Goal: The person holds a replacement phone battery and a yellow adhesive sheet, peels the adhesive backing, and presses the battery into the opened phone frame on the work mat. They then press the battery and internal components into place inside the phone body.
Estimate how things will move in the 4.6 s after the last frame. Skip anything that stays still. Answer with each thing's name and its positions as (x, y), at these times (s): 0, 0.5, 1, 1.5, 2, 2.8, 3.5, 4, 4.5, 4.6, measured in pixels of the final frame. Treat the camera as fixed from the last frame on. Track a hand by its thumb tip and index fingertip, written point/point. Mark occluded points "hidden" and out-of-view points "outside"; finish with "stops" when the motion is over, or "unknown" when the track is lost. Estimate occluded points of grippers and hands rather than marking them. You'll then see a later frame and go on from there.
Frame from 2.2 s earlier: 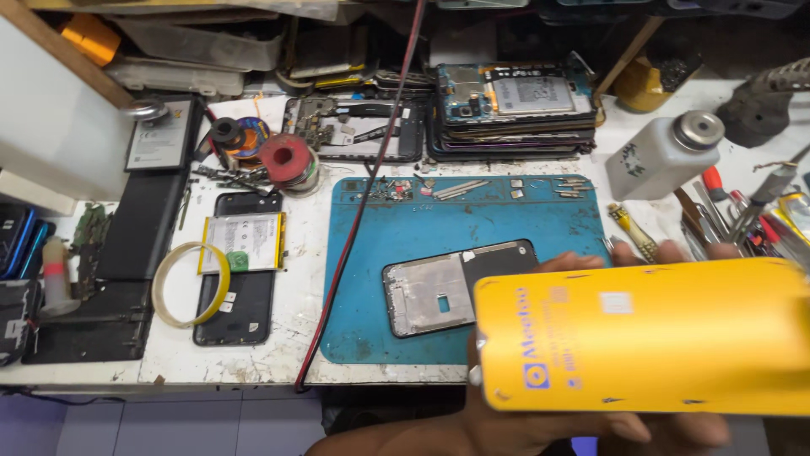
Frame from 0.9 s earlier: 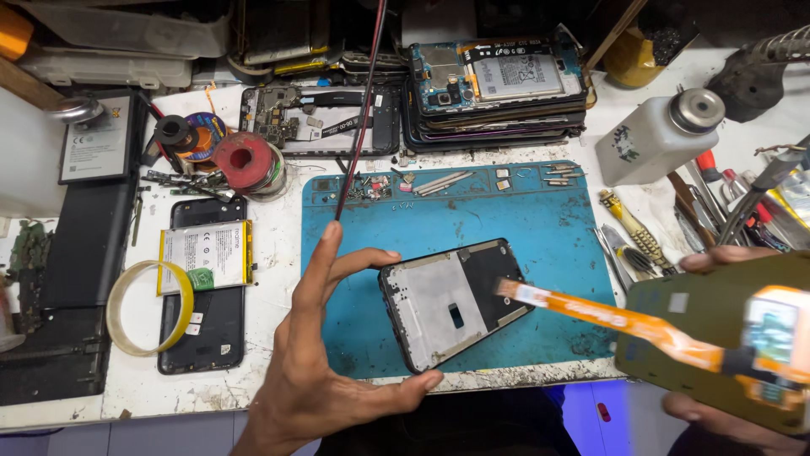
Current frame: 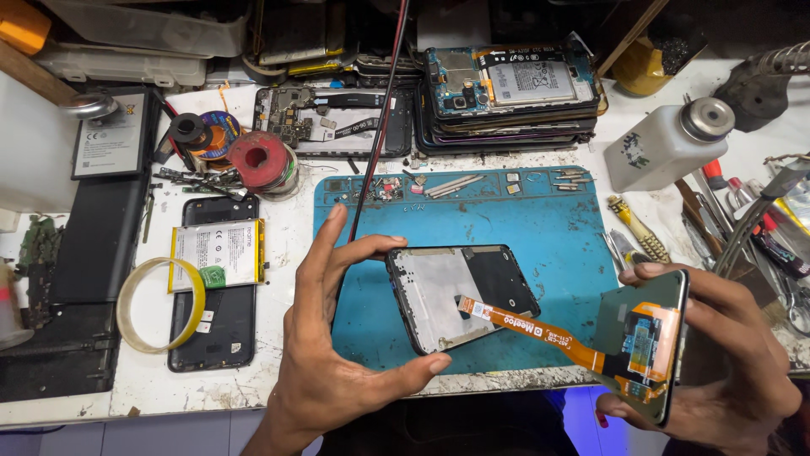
black and silver phone frame: (461, 295) (456, 291) (455, 293) (444, 317) (423, 327) (390, 334) (376, 337) (369, 338) stops
Meetoo replacement phone screen with yellow back: (642, 345) (643, 347) (629, 338) (584, 354) (501, 325) (442, 326) (424, 322) stops
left hand: (443, 361)/(336, 209) (436, 351)/(331, 208) (433, 354)/(327, 210) (433, 401)/(319, 233) (410, 420)/(330, 254) (359, 391)/(344, 263) (367, 387)/(342, 275) (379, 376)/(348, 281) (385, 366)/(353, 284) (386, 366)/(356, 284)
right hand: (601, 411)/(678, 295) (607, 404)/(680, 294) (589, 398)/(662, 291) (578, 411)/(592, 314) (511, 379)/(498, 302) (453, 379)/(427, 315) (438, 384)/(412, 313) (433, 384)/(407, 319) (431, 388)/(397, 335) (429, 387)/(394, 333)

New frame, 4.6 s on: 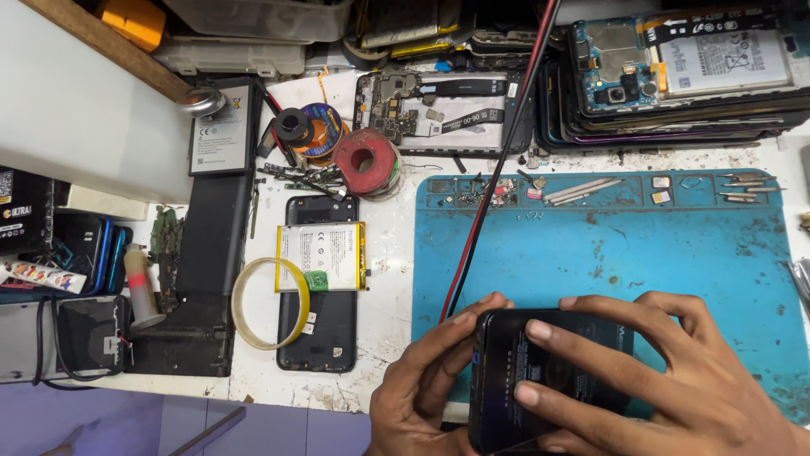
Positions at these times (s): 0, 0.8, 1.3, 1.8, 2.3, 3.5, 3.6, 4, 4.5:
left hand: (511, 428)/(470, 319) (507, 432)/(474, 320) (501, 436)/(472, 322) (502, 437)/(476, 322) (512, 432)/(471, 324) (524, 441)/(477, 325) (521, 441)/(476, 328) (506, 446)/(473, 328) (528, 439)/(474, 333)
right hand: (556, 454)/(524, 395) outside/(518, 396) (565, 451)/(518, 404) (560, 449)/(522, 403) outside/(516, 404) (556, 455)/(522, 423) stops

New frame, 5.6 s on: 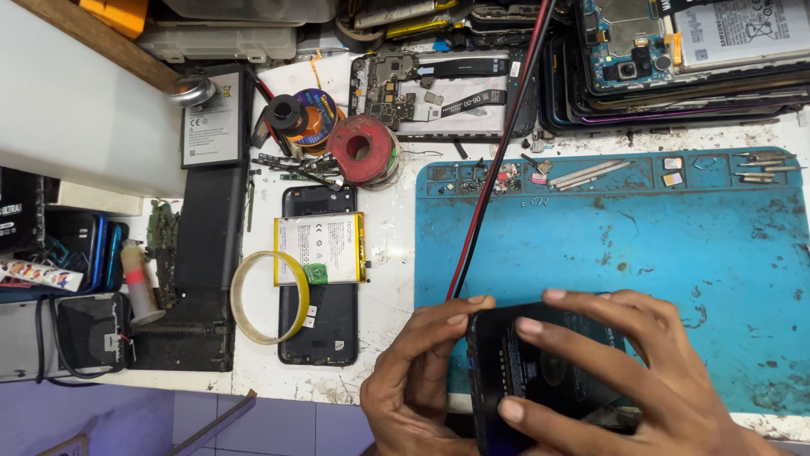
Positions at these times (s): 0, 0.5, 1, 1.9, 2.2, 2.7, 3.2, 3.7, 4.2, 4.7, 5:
Meetoo replacement phone screen with yellow back: (551, 371) (551, 365) (552, 375) (689, 441) (702, 447) (686, 451) (675, 450) (670, 448) (677, 448) (684, 443) (677, 443)
left hand: (522, 424)/(463, 320) (500, 406)/(460, 308) (495, 385)/(447, 310) (590, 317)/(726, 342) (576, 339)/(710, 361) outside outside outside outside outside outside
right hand: outside/(507, 420) (528, 417)/(523, 418) (538, 433)/(523, 425) outside outside outside outside outside outside outside outside

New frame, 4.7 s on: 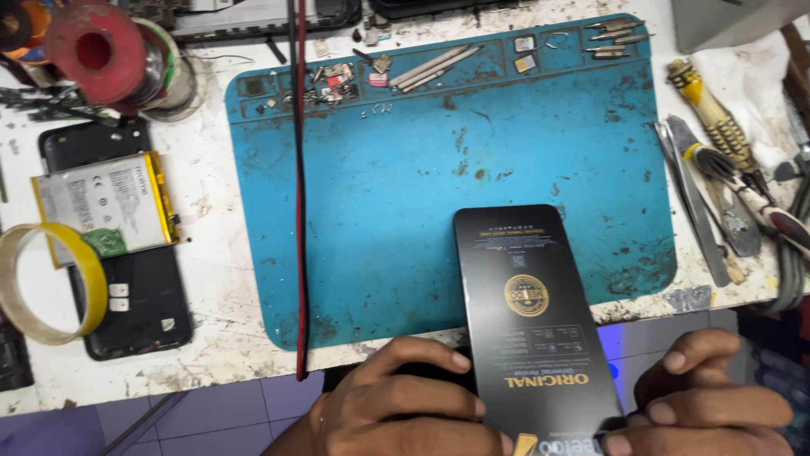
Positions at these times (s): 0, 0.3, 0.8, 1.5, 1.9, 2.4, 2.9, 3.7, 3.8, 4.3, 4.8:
left hand: (483, 454)/(486, 445) (483, 438)/(494, 441) (489, 432)/(489, 443) (469, 423)/(482, 434) (431, 421)/(452, 426) (462, 444)/(482, 438) (497, 412)/(503, 427) (500, 432)/(522, 439) (499, 431)/(521, 438) (510, 427)/(513, 435) (488, 435)/(483, 434)
right hand: (645, 439)/(632, 444) (623, 440)/(616, 443) (621, 417)/(614, 426) (608, 432)/(601, 436) (589, 451)/outside (611, 431)/(634, 442) (598, 424)/(597, 438) (612, 419)/(651, 441) (609, 422)/(650, 439) (597, 415)/(611, 439) (640, 410)/(627, 438)

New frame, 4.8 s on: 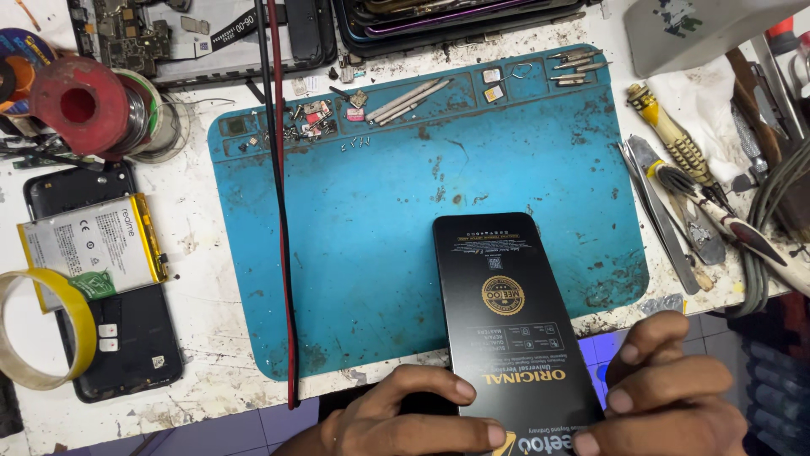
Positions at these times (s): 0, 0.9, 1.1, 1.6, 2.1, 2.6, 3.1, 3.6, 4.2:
Meetoo replacement phone screen with yellow back: (513, 337) (511, 337) (511, 338) (513, 336) (511, 336) (507, 336) (519, 360) (514, 318) (518, 325)
left hand: (475, 451)/(471, 450) (472, 453)/(468, 451) (474, 449)/(470, 438) (485, 454)/outside (483, 440)/(459, 451) (476, 443)/(477, 430) (381, 455)/(364, 439) (491, 390)/(438, 329) (487, 412)/(447, 384)
right hand: (615, 419)/(606, 445) (605, 429)/(597, 441) (658, 394)/(606, 425) (583, 425)/(591, 438) (567, 437)/(575, 440) (575, 454)/outside (578, 354)/(655, 353) (541, 346)/(589, 327) (528, 383)/(532, 360)

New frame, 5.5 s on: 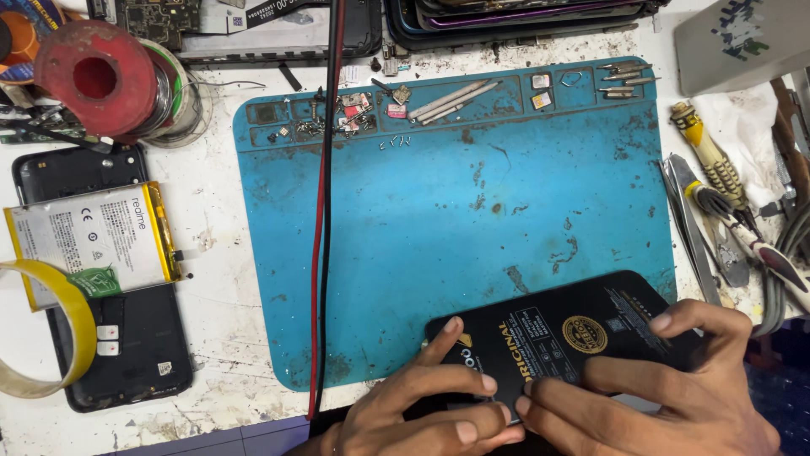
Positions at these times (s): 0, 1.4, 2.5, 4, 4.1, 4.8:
Meetoo replacement phone screen with yellow back: (557, 345) (555, 344) (548, 347) (538, 348) (536, 348) (523, 350)
left hand: (509, 432)/(478, 412) (542, 431)/(510, 397) (531, 434)/(512, 422) (524, 421)/(504, 412) (524, 421)/(505, 408) (491, 402)/(484, 403)
right hand: (554, 421)/(535, 415) (579, 400)/(590, 370) (613, 398)/(616, 369) (632, 391)/(638, 354) (639, 386)/(647, 351) (662, 388)/(670, 349)

